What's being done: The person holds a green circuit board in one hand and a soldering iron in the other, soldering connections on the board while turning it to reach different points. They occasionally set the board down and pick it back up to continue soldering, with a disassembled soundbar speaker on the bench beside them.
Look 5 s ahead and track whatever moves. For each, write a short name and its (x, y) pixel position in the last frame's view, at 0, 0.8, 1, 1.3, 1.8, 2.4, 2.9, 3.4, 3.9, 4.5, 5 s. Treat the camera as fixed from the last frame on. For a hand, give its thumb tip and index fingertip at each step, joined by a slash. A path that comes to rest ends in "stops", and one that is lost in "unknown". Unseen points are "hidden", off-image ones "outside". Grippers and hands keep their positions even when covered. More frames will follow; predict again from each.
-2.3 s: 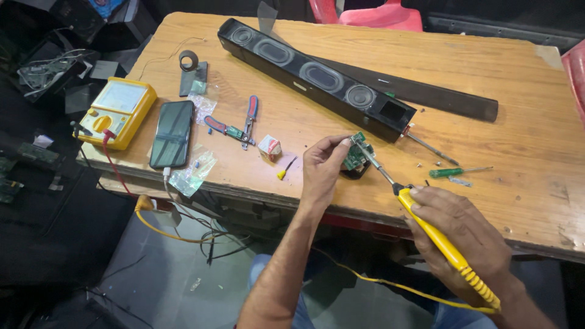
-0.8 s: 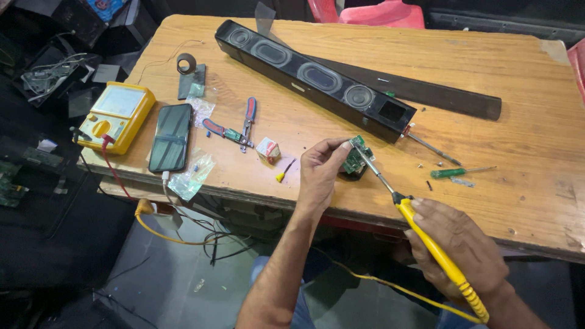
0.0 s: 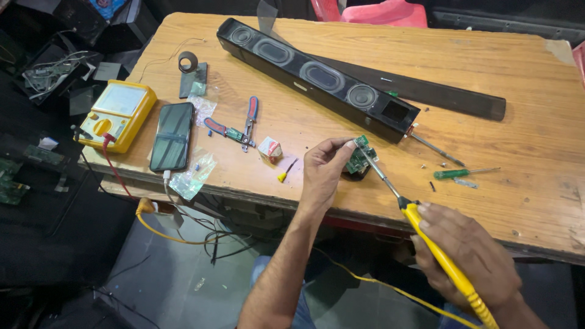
small green circuit board: (359, 156) (361, 156) (361, 156) (360, 156) (359, 152) (355, 150) (348, 143) (345, 141) (351, 145) stops
yellow soldering iron: (420, 223) (417, 219) (416, 219) (416, 219) (535, 214) (520, 184) (517, 185) (512, 182) (472, 192) (448, 194) (445, 192)
left hand: (350, 145)/(356, 139) (351, 145)/(357, 140) (352, 146)/(358, 140) (351, 146)/(357, 140) (346, 143)/(353, 138) (339, 140)/(346, 137) (330, 135)/(334, 135) (328, 137)/(323, 146) (329, 138)/(333, 133) (332, 141)/(339, 131) (332, 141)/(341, 129)
right hand: (419, 233)/(423, 219) (416, 229)/(419, 216) (413, 230)/(418, 219) (412, 228)/(418, 216) (528, 230)/(529, 215) (542, 201)/(525, 193) (538, 210)/(523, 194) (533, 202)/(517, 191) (492, 201)/(496, 202) (456, 198)/(460, 189) (452, 196)/(454, 191)

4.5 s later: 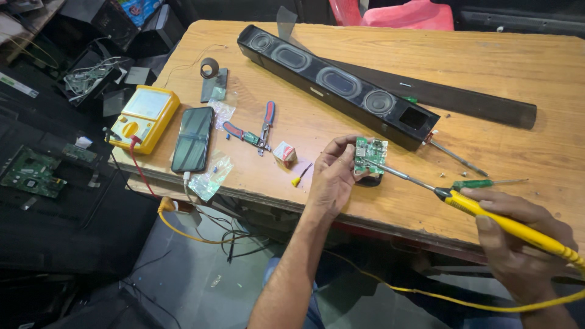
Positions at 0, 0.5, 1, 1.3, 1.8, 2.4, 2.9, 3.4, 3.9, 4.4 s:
yellow soldering iron: (469, 206) (466, 204) (463, 209) (464, 209) (463, 210) (464, 210) (465, 211) (455, 236) (447, 239) (438, 242)
left hand: (349, 147)/(356, 137) (348, 147)/(358, 135) (352, 148)/(361, 136) (351, 147)/(360, 135) (352, 147)/(361, 135) (353, 147)/(362, 135) (351, 147)/(363, 134) (351, 148)/(364, 134) (353, 148)/(366, 136) (355, 149)/(368, 138)
right hand: (478, 210)/(482, 201) (474, 208)/(476, 203) (468, 218)/(472, 206) (469, 216)/(475, 207) (469, 218)/(475, 208) (471, 217)/(475, 207) (472, 219)/(476, 208) (459, 258)/(465, 238) (449, 263)/(455, 244) (447, 274)/(440, 248)

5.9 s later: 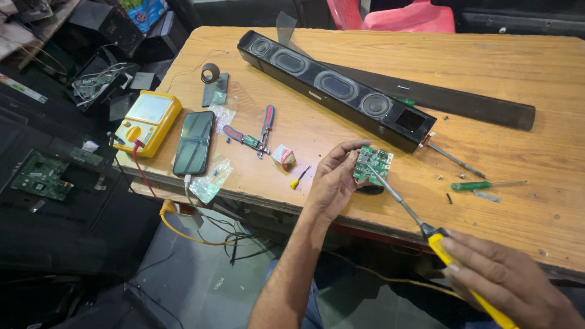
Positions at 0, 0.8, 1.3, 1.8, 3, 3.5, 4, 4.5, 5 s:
yellow soldering iron: (445, 251) (466, 226) (480, 199) (487, 190) (474, 245) (461, 232) (459, 229) (459, 227) (458, 224)
right hand: (465, 287)/(451, 260) (477, 241)/(482, 229) (503, 202)/(500, 202) (513, 189)/(499, 191) (486, 260)/(494, 250) (469, 245)/(474, 232) (467, 243)/(472, 229) (467, 240)/(473, 227) (471, 237)/(476, 223)

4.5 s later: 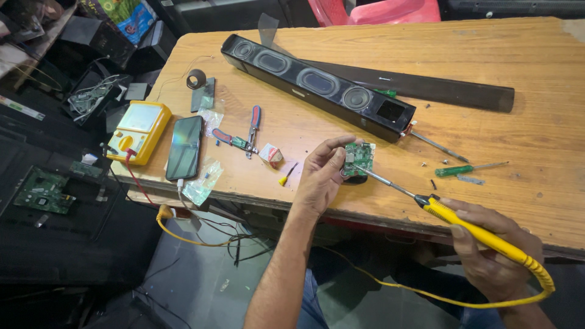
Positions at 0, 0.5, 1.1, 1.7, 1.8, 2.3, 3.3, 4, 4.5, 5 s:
small green circuit board: (358, 160) (358, 160) (359, 159) (357, 160) (358, 158) (351, 146) (383, 159) (358, 178) (356, 196) (357, 198)
yellow soldering iron: (444, 213) (443, 210) (448, 209) (452, 209) (458, 210) (458, 176) (416, 144) (384, 159) (376, 177) (375, 178)
left hand: (341, 150)/(352, 138) (341, 150)/(352, 138) (341, 150)/(351, 137) (338, 148)/(351, 137) (338, 148)/(350, 136) (337, 153)/(336, 140) (371, 182)/(363, 143) (338, 202)/(332, 179) (340, 215)/(341, 195) (342, 216)/(344, 199)
right hand: (453, 225)/(458, 212) (457, 222)/(461, 208) (460, 221)/(465, 208) (468, 220)/(472, 209) (477, 219)/(481, 209) (441, 195)/(442, 181) (384, 186)/(407, 157) (373, 201)/(377, 174) (373, 216)/(370, 192) (371, 220)/(368, 196)

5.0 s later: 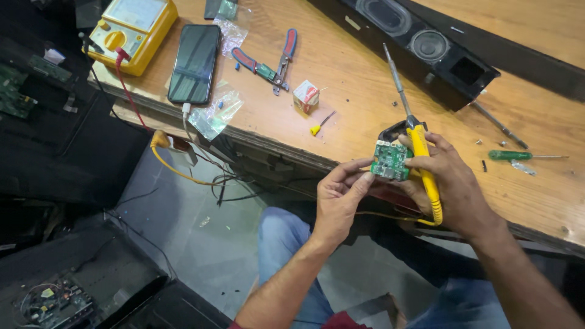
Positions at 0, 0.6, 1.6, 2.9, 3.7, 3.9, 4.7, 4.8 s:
small green circuit board: (390, 161) (401, 157) (403, 149) stops
yellow soldering iron: (420, 143) (427, 139) (432, 135) (479, 137) (513, 259) (506, 257) (496, 256) (495, 256)
left hand: (368, 177)/(372, 159) (380, 177)/(382, 160) (387, 170)/(389, 155) stops
right hand: (400, 186)/(410, 161) (406, 178)/(417, 155) (414, 170)/(420, 148) (458, 177)/(471, 154) (529, 292)/(547, 265) (523, 295)/(538, 269) (506, 290)/(525, 271) (508, 288)/(527, 270)

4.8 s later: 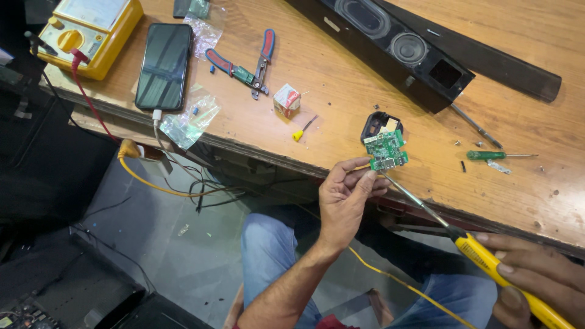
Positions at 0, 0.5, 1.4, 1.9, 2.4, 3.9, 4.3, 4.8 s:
yellow soldering iron: (475, 252) (475, 252) (470, 250) (464, 247) (461, 249) (406, 121) stops
right hand: (488, 282)/(505, 266) (488, 286)/(505, 266) (486, 274)/(497, 263) (480, 275)/(488, 261) (475, 275)/(481, 260) (433, 125)/(429, 123) (428, 123)/(425, 123) (428, 123)/(425, 121)

